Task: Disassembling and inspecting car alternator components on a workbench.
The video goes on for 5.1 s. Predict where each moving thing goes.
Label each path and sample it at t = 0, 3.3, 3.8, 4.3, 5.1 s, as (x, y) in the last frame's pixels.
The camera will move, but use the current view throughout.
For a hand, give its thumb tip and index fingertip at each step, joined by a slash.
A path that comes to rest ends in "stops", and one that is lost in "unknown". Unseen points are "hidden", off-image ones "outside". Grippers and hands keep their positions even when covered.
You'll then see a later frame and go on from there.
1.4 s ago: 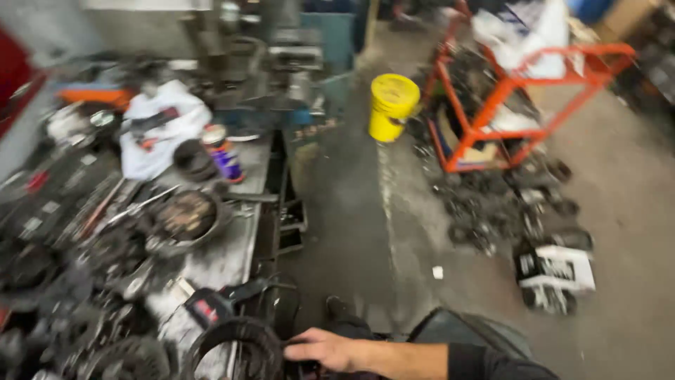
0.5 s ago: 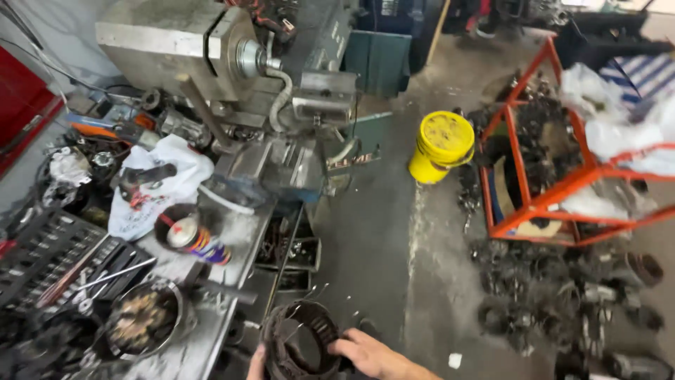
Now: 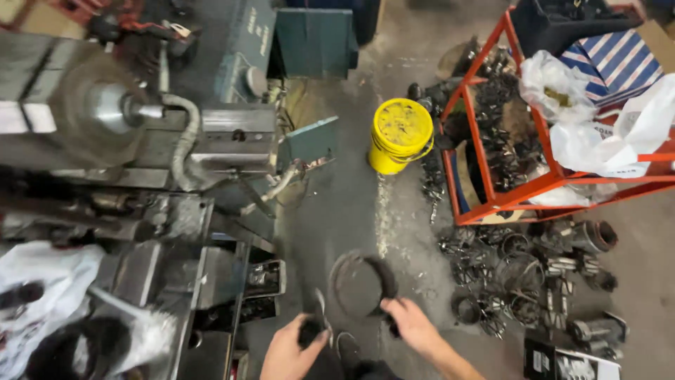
left hand: (323, 339)/(315, 324) outside outside outside outside

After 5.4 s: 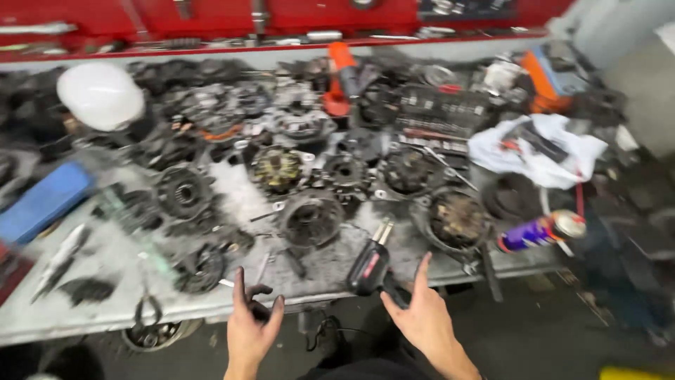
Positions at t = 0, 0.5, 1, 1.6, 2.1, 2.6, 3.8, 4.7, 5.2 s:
slotted aluminium alternator end housing: (311, 220) (311, 220) (311, 220) (311, 220) (311, 220) (311, 220) (311, 220) (322, 232) (317, 252)
left hand: (279, 305)/(237, 271) (263, 272)/(225, 265) (167, 333)/(123, 346) (193, 328)/(193, 334) (224, 313)/(214, 313) (184, 289)/(166, 300) (290, 230)/(266, 209) (325, 263)/(335, 239) (329, 259)/(325, 248)
right hand: (385, 300)/(433, 255) (407, 323)/(413, 283) (378, 314)/(373, 282) (365, 334)/(361, 303) (369, 340)/(355, 297) (385, 341)/(367, 318) (396, 358)/(387, 333) (391, 365)/(384, 338) (431, 344)/(429, 318)

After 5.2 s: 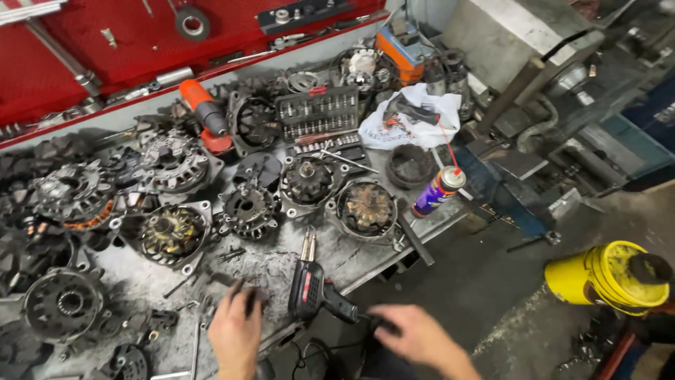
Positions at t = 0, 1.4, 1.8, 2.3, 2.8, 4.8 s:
dark metal stator ring: (410, 167) (407, 158) (419, 148) (618, 101) outside outside
slotted aluminium alternator end housing: (238, 299) (232, 312) stops
right hand: (381, 335)/(372, 311) (416, 171)/(420, 173) (419, 160)/(424, 162) (604, 134)/(604, 137) outside (632, 271)/(622, 272)

